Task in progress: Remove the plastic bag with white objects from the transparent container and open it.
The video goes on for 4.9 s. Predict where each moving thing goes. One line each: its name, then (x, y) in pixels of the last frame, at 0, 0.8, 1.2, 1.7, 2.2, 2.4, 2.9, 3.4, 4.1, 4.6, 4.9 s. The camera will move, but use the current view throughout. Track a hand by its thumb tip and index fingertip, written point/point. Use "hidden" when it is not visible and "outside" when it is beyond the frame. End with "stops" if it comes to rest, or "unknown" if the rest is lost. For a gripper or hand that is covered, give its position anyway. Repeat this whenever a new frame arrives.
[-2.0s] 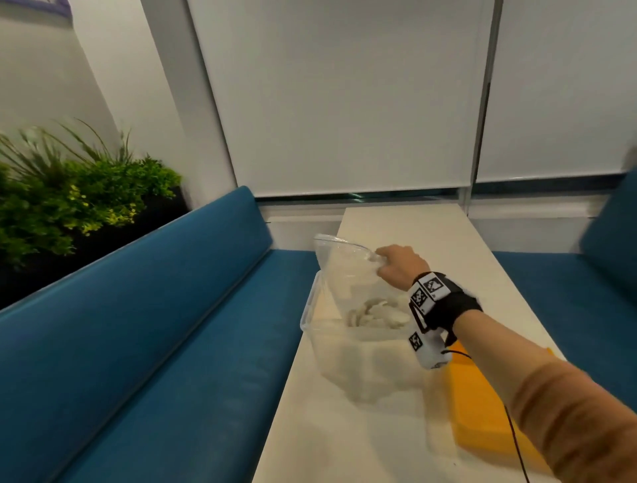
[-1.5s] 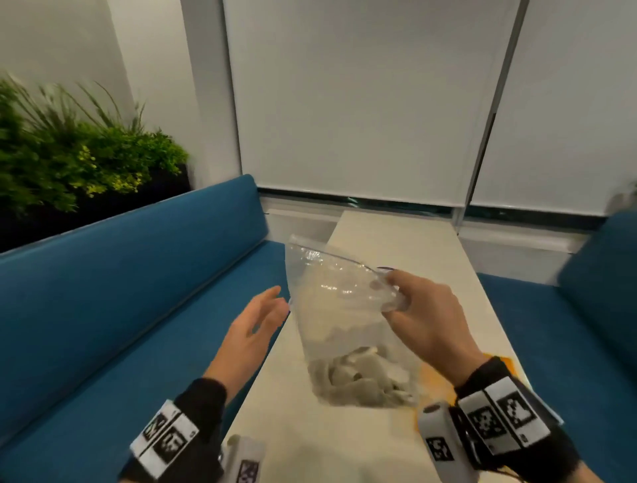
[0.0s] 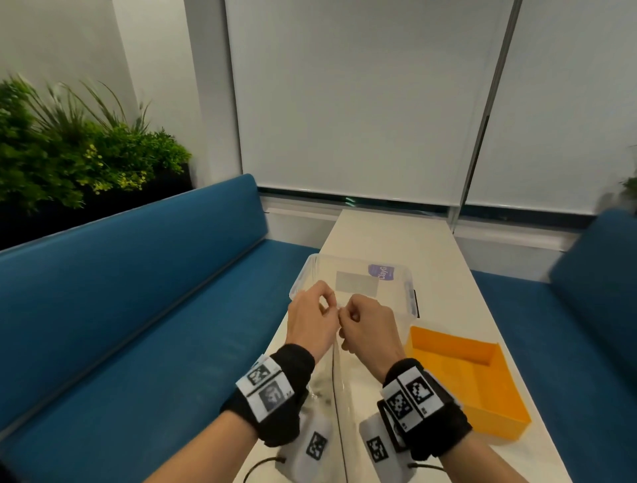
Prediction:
clear zip bag of white sachets: (333, 383) (338, 398) (337, 394) (341, 399) (338, 392) (334, 398) (321, 421) (323, 424) (327, 437) (334, 418) (327, 411)
left hand: (326, 306)/(334, 306) (336, 347)/(332, 308) (335, 362)/(329, 337) (331, 378)/(330, 348) (332, 342)/(324, 337) (313, 360)/(314, 356) (286, 417)/(302, 389) (324, 380)/(313, 353) (303, 436)/(307, 392) (314, 427)/(322, 381) (311, 396)/(314, 371)
right hand: (345, 307)/(346, 322) (350, 333)/(358, 338) (356, 344)/(359, 345) (349, 365)/(359, 363) (354, 365)/(368, 353) (381, 372)/(384, 364) (366, 401)/(342, 385) (329, 382)/(320, 365) (356, 433)/(359, 396) (364, 408)/(353, 390) (362, 405)/(357, 377)

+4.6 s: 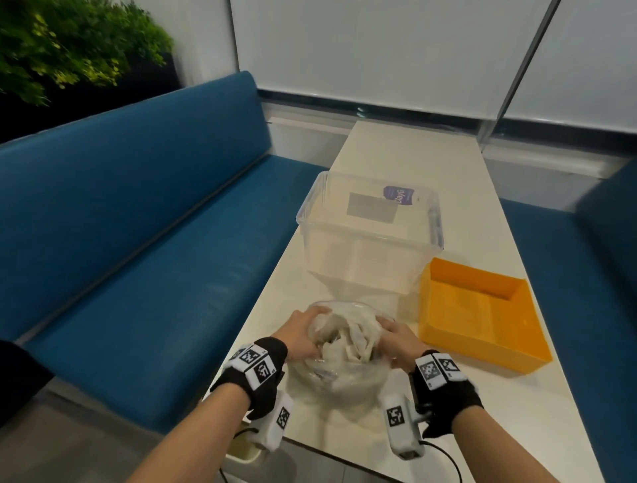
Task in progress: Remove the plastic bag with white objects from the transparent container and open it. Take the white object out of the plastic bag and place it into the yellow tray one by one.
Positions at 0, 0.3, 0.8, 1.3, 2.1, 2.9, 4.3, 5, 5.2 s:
clear zip bag of white sachets: (343, 349) (338, 345) (335, 342) (336, 328) stops
bunch of white sachets: hidden hidden hidden hidden (345, 304) (348, 264) (429, 276) (392, 288) (389, 292)
white sachet: hidden hidden hidden hidden hidden hidden (508, 257) (439, 277) (438, 275)
left hand: (321, 355)/(331, 310) (319, 329)/(324, 303) (322, 359)/(317, 315) (334, 340)/(361, 325) (338, 294)/(337, 301) (360, 264)/(376, 271) (454, 273)/(445, 266) (411, 283)/(404, 281) (406, 288)/(401, 285)
right hand: (375, 339)/(363, 320) (374, 338)/(369, 309) (372, 337)/(361, 299) (400, 334)/(381, 323) (402, 327)/(385, 313) (348, 279)/(359, 273) (509, 234)/(499, 232) (450, 260)/(443, 262) (446, 257)/(441, 259)

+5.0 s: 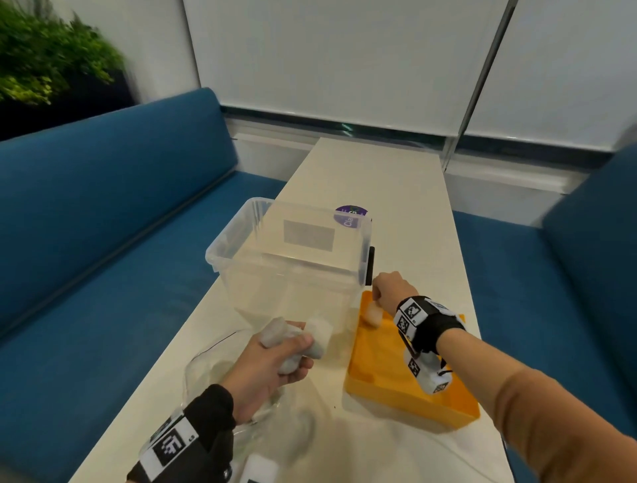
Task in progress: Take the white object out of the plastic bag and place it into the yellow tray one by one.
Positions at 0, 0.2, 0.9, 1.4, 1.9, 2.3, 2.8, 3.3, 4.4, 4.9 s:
bunch of white sachets: (293, 341) (291, 344) (288, 351) (279, 360) (264, 368) (268, 368) (261, 365) (261, 363) (307, 344) (300, 348)
white sachet: (373, 313) (372, 311) (373, 311) (370, 338) (367, 339) (366, 340) (371, 331) (370, 326) hidden (367, 309)
white sachet: hidden hidden hidden hidden hidden hidden hidden hidden (347, 331) (410, 289)
left hand: (311, 336)/(311, 330) (308, 340)/(309, 333) (304, 346)/(307, 342) (294, 357)/(297, 352) (281, 363)/(284, 364) (284, 362)/(287, 360) (280, 359)/(285, 360) (279, 360)/(283, 359) (340, 346)/(337, 333) (331, 348)/(332, 341)
right hand: (383, 295)/(378, 296) (380, 291)/(377, 292) (382, 286)/(379, 290) (381, 304)/(379, 306) (366, 347)/(367, 343) (368, 354)/(367, 344) (375, 320)/(375, 323) (371, 310)/(369, 312) (354, 313)/(352, 318) (416, 274)/(413, 274)

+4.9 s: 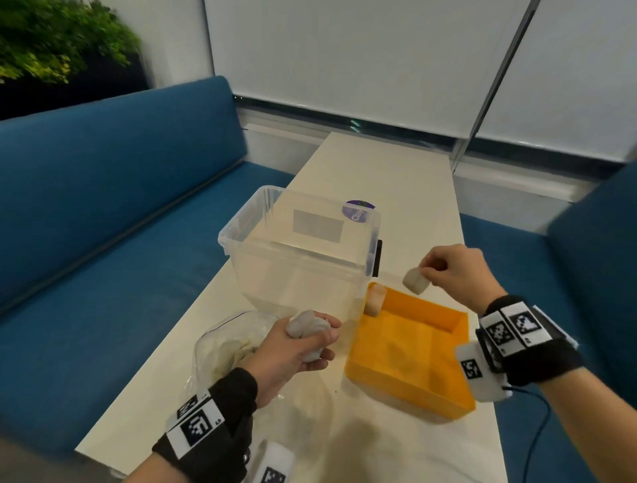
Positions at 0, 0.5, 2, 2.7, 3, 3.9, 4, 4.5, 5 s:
bunch of white sachets: (309, 330) (274, 341) (307, 319) (334, 308) (327, 312) (301, 323) (310, 321) (342, 314) (340, 306)
white sachet: (416, 281) (389, 313) hidden hidden (393, 305) stops
white sachet: hidden hidden (352, 308) (393, 304) (423, 278) (410, 313) stops
white sachet: hidden hidden hidden hidden hidden hidden hidden (359, 306) (385, 284)
left hand: (338, 331)/(340, 325) (303, 340)/(304, 333) (341, 318)/(346, 309) (374, 315)/(377, 304) (361, 316)/(363, 308) (332, 330)/(335, 317) (337, 328)/(340, 315) (344, 282)/(372, 301) (372, 307)/(365, 299)
right hand: (423, 267)/(420, 267) (399, 292)/(396, 296) (367, 289)/(366, 291) (405, 281)/(394, 280) (426, 270)/(417, 267) (402, 277)/(404, 272) (381, 272)/(380, 270) (376, 286)/(367, 299) (404, 272)/(401, 271)

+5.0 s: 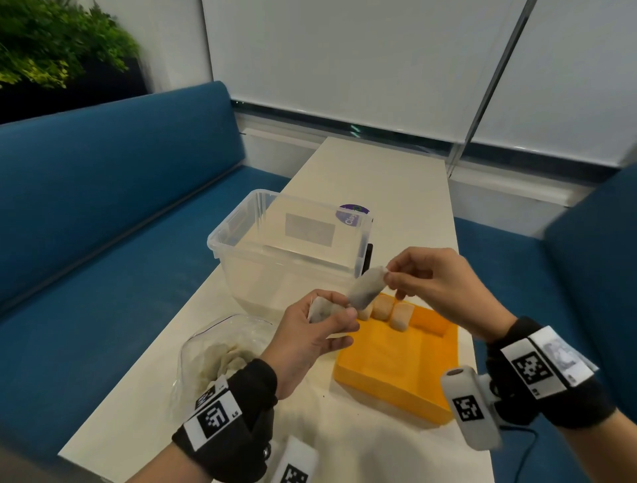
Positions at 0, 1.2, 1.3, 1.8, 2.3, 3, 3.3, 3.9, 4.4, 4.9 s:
white sachet: (367, 287) (420, 321) stops
white sachet: hidden (303, 328) (309, 329) (351, 320) (377, 296) (440, 333) (440, 327) (440, 333) stops
left hand: (354, 311)/(348, 302) (320, 325)/(326, 316) (324, 329)/(328, 311) (366, 339)/(372, 337) (365, 309)/(367, 298) (322, 326)/(331, 323) (319, 328)/(328, 325) (314, 336)/(322, 333) (269, 346)/(280, 341) (213, 357)/(217, 359)
right hand: (387, 275)/(384, 274) (435, 304)/(433, 298) (426, 294)/(430, 290) (345, 303)/(345, 299) (390, 281)/(385, 276) (444, 314)/(437, 316) (454, 309)/(445, 310) (449, 314)/(441, 305) (455, 293)/(456, 290) (247, 367)/(240, 363)

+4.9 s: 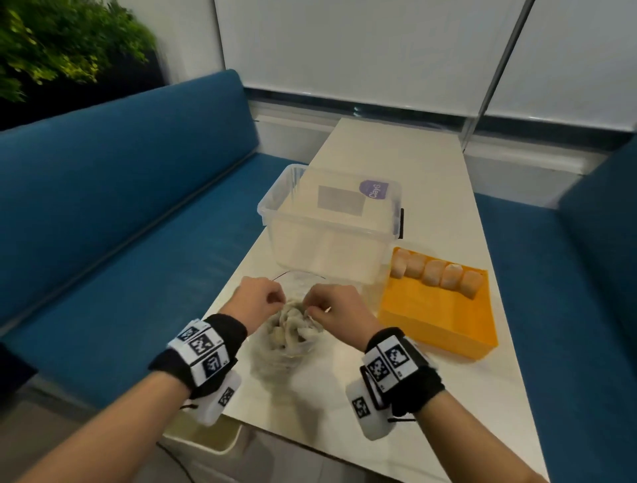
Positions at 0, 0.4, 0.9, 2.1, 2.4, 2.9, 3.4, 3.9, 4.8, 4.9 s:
small bunch of white sachets: hidden hidden (283, 316) (309, 287) (326, 275) (366, 275) (355, 286) (355, 286) (394, 268) (394, 265)
white sachet: hidden hidden hidden hidden (337, 265) (431, 238) (468, 299) (468, 291) (491, 275) (491, 275)
left hand: (278, 303)/(281, 306) (311, 338)/(307, 315) (292, 311)/(281, 309) (314, 285)/(327, 275) (337, 282)/(339, 261) (375, 261)/(382, 264) (364, 274)/(368, 271) (364, 275)/(369, 274) (409, 262)/(414, 253) (410, 260)/(413, 250)
right hand: (314, 307)/(305, 305) (316, 326)/(311, 308) (322, 326)/(313, 312) (316, 274)/(322, 268) (343, 252)/(341, 246) (447, 217)/(440, 216) (472, 280)/(470, 281) (477, 263)/(471, 264) (438, 242)/(432, 241) (443, 237)/(434, 237)

